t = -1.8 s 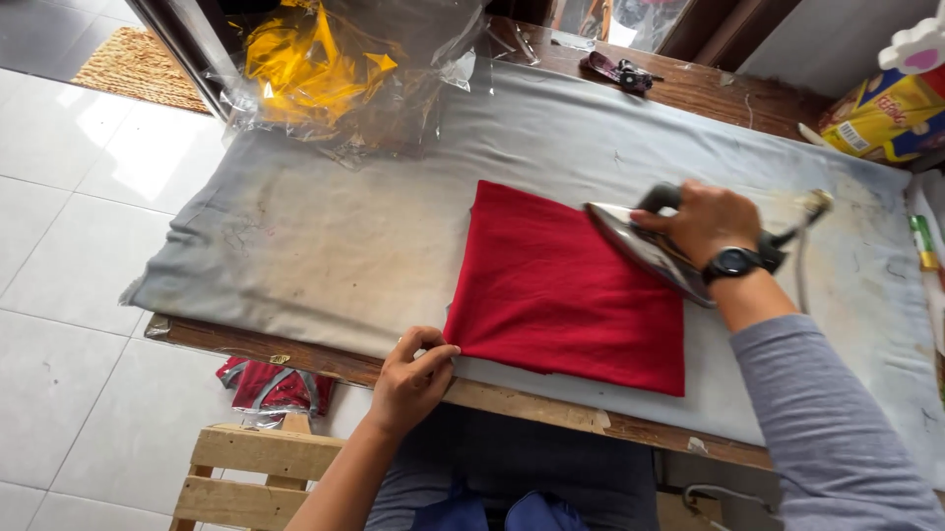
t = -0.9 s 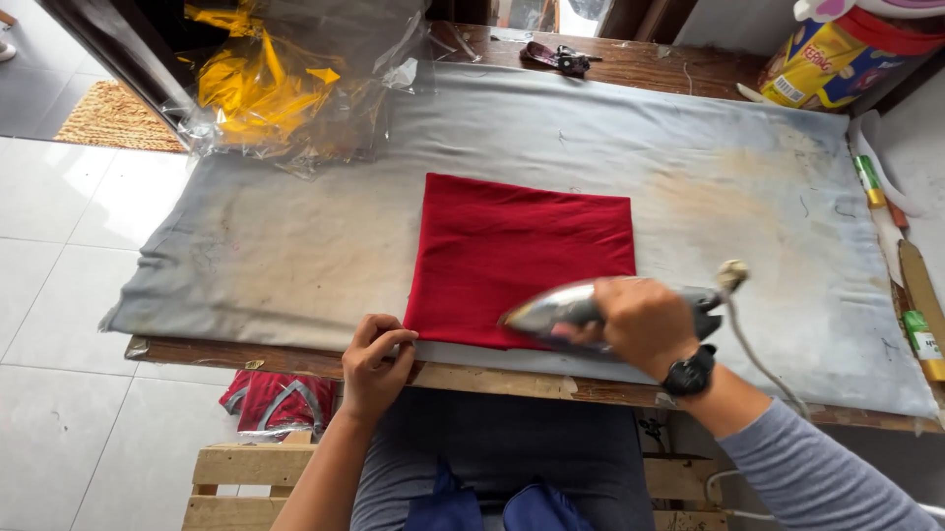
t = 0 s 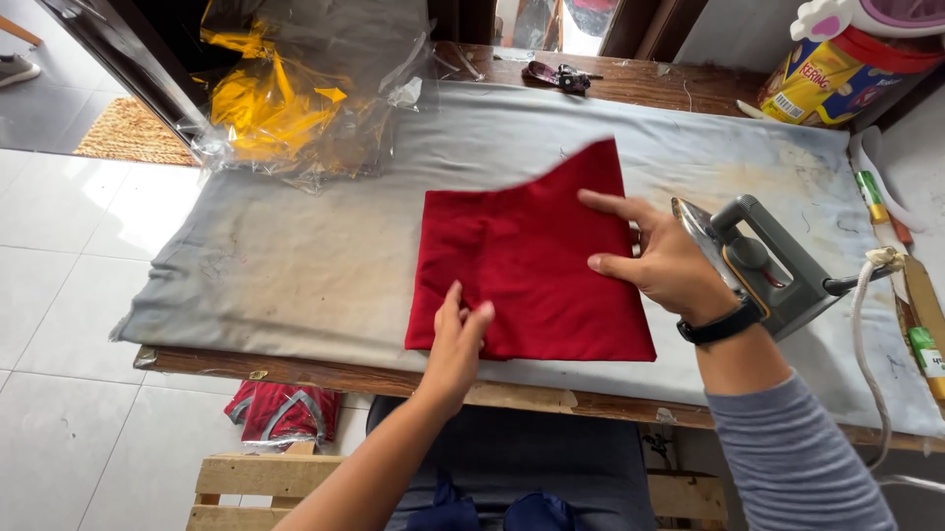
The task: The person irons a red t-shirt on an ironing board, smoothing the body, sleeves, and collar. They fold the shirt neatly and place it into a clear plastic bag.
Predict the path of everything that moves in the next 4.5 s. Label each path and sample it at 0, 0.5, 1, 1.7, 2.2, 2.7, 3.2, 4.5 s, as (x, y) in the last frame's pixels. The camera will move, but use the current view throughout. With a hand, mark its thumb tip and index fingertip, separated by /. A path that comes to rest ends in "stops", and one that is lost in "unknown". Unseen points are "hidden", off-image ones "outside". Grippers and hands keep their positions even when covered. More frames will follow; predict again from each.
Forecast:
grey clothes iron: (756, 270) (756, 270) (735, 255) (592, 235) (592, 261) (521, 342) (761, 265) (788, 267)
left hand: (483, 305)/(457, 279) (405, 209)/(452, 200) (424, 234)/(378, 203) (482, 253)/(460, 209) (503, 408)/(527, 375) (465, 441)/(480, 419) (564, 324)/(557, 268) (339, 171)/(340, 165)
right hand: (590, 264)/(578, 201) (557, 377)/(540, 375) (713, 217)/(765, 216) (579, 186)/(619, 191) (570, 242)/(610, 232) (482, 340)/(517, 310) (723, 250)/(776, 241) (507, 305)/(532, 241)

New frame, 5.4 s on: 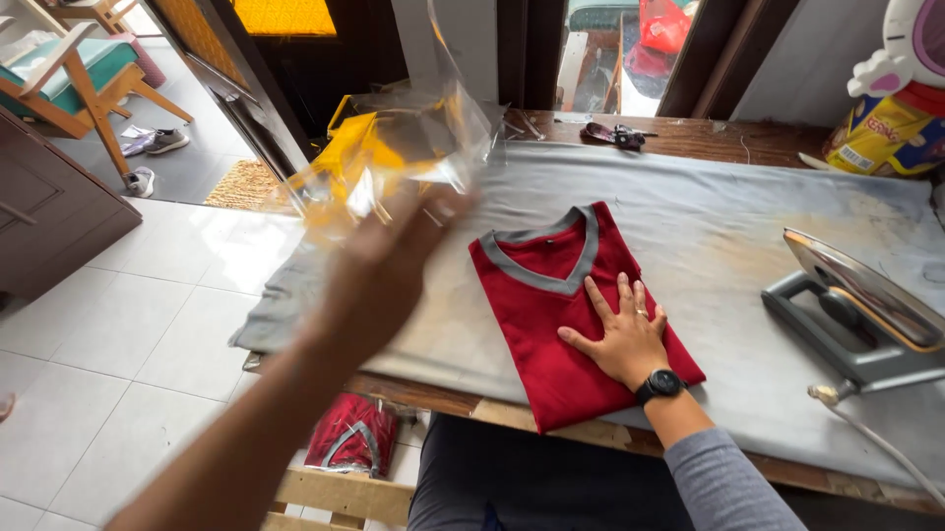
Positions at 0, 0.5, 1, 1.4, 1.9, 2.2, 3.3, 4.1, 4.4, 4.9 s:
red t-shirt with grey collar: (580, 310) (580, 310) (580, 310) (580, 310) (580, 310) (580, 310) (580, 310) (580, 310) (580, 310) (572, 337)
clear plastic bag: (406, 155) (581, 425) (527, 414) (522, 369) (485, 374) (480, 374) (468, 392) (464, 409) (434, 395) (305, 380)
left hand: (437, 228)/(468, 208) (497, 525)/(531, 515) (390, 450)/(414, 435) (343, 372)/(389, 345) (562, 444)/(553, 418) (544, 442)/(551, 431) (532, 444)/(526, 432) (496, 440)/(520, 438) (454, 421)/(436, 398) (333, 417)/(307, 404)
right hand: (561, 332)/(588, 281) (669, 384)/(663, 339) (664, 425)/(677, 404) (657, 413)/(671, 384) (571, 404)/(594, 365) (575, 412)/(585, 378) (565, 425)/(565, 385) (546, 435)/(569, 375) (617, 336)/(628, 308) (639, 375)/(625, 358)

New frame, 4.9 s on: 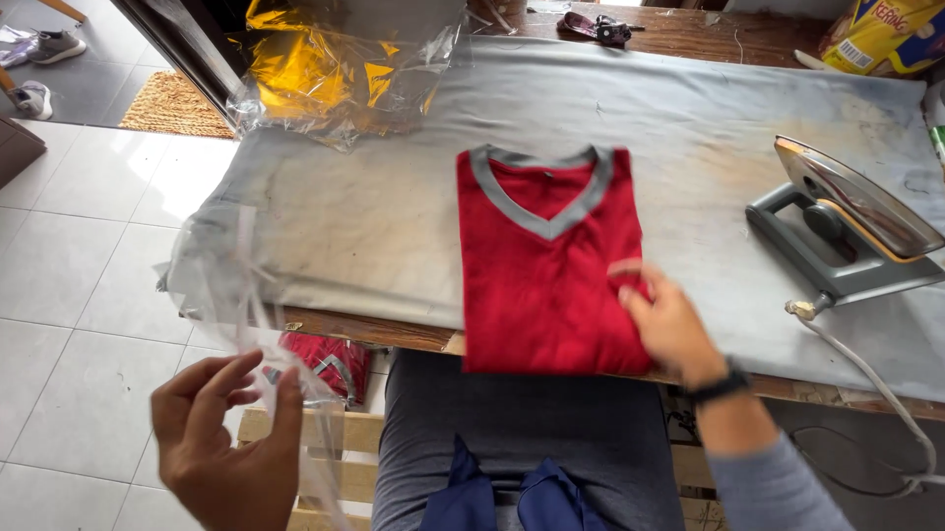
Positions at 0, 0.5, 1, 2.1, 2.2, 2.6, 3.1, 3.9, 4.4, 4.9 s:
red t-shirt with grey collar: (552, 261) (545, 296) (542, 293) (539, 282) (571, 287) (687, 338) (676, 325) (771, 399) (606, 459) (611, 399)
clear plastic bag: (251, 324) (283, 370) (277, 377) (330, 184) (402, 203) (425, 259) (500, 72) (440, 232) (414, 260) (458, 248)
left hand: (291, 364)/(257, 352) (288, 390)/(291, 366) (281, 408)/(274, 378) (399, 288)/(464, 255) (444, 279)/(508, 258) (463, 337)/(484, 328) (395, 58)/(445, 0) (441, 321)/(501, 284) (445, 352)/(502, 301) (497, 355)/(566, 292)
right hand: (623, 297)/(608, 281) (619, 368)/(582, 335) (618, 302)/(567, 312) (538, 273)/(536, 281) (564, 286)/(562, 291) (737, 354)/(691, 342) (711, 321)/(680, 318) (808, 404)/(770, 360) (616, 432)/(595, 437) (608, 378)/(586, 360)

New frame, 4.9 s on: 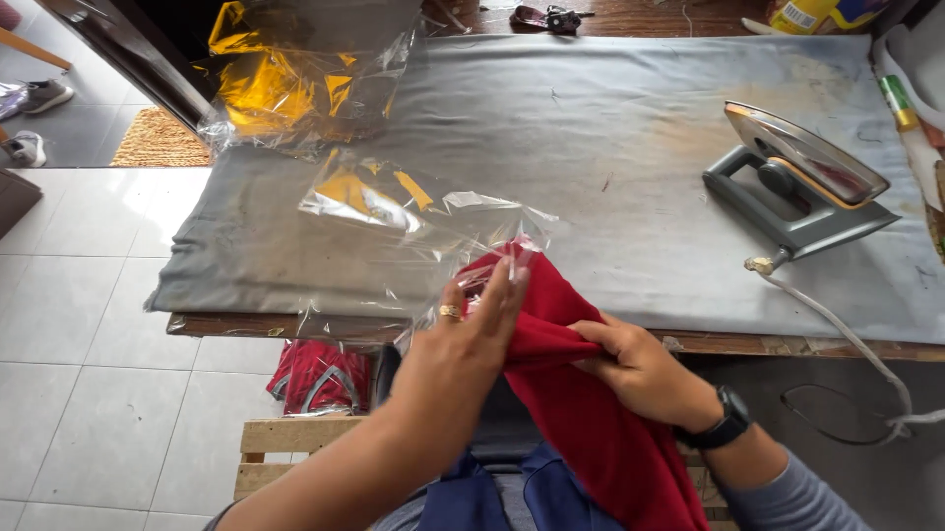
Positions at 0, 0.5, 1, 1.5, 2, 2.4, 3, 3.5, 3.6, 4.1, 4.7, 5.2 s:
red t-shirt with grey collar: (583, 376) (599, 375) (587, 246) (585, 254) (581, 244) (573, 219) (556, 210) (540, 219) (533, 211) (535, 189) (522, 169) (521, 169)
clear plastic bag: (413, 243) (546, 231) (560, 184) (560, 200) (554, 200) (552, 188) (544, 190) (529, 201) (530, 202) (535, 187) (523, 172) (521, 173)
left hand: (462, 342)/(520, 275) (600, 350)/(657, 315) (570, 300)/(625, 279) (548, 308)/(602, 284) (504, 317)/(502, 270) (497, 314)/(513, 281) (626, 267)/(654, 238) (671, 283)/(690, 254) (670, 282)/(691, 253) (540, 291)/(561, 257) (466, 301)/(480, 280) (469, 297)/(486, 268)
right hand: (575, 356)/(554, 340) (616, 328)/(614, 309) (599, 274)/(597, 230) (547, 409)/(554, 312) (591, 340)/(563, 299) (552, 296)/(522, 273) (572, 304)/(540, 269) (581, 310)/(540, 297) (563, 304)/(527, 290) (576, 287)/(537, 251) (563, 259)/(510, 216) (544, 262)/(507, 217)

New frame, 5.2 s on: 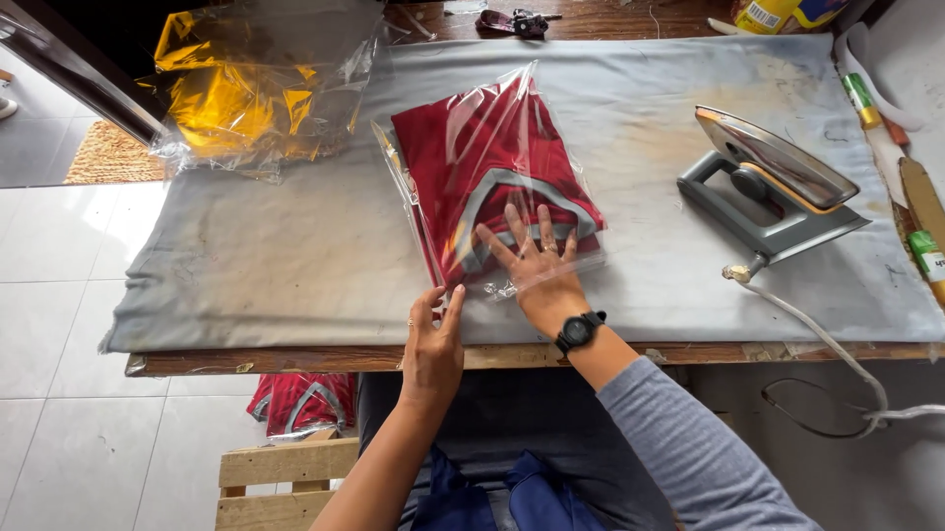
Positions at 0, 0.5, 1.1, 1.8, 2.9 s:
red t-shirt with grey collar: (490, 180) (486, 176) (487, 183) (513, 234) (513, 243)
clear plastic bag: (490, 184) (486, 182) (487, 183) (513, 238) (514, 255)
left hand: (443, 316)/(458, 285) (459, 284)/(471, 267) (443, 290)/(459, 278) (431, 365)/(461, 349) (486, 205)/(446, 170)
right hand: (519, 273)/(479, 230) (540, 264)/(546, 222) (579, 271)/(573, 257) (638, 335)/(624, 326) (517, 203)/(551, 157)

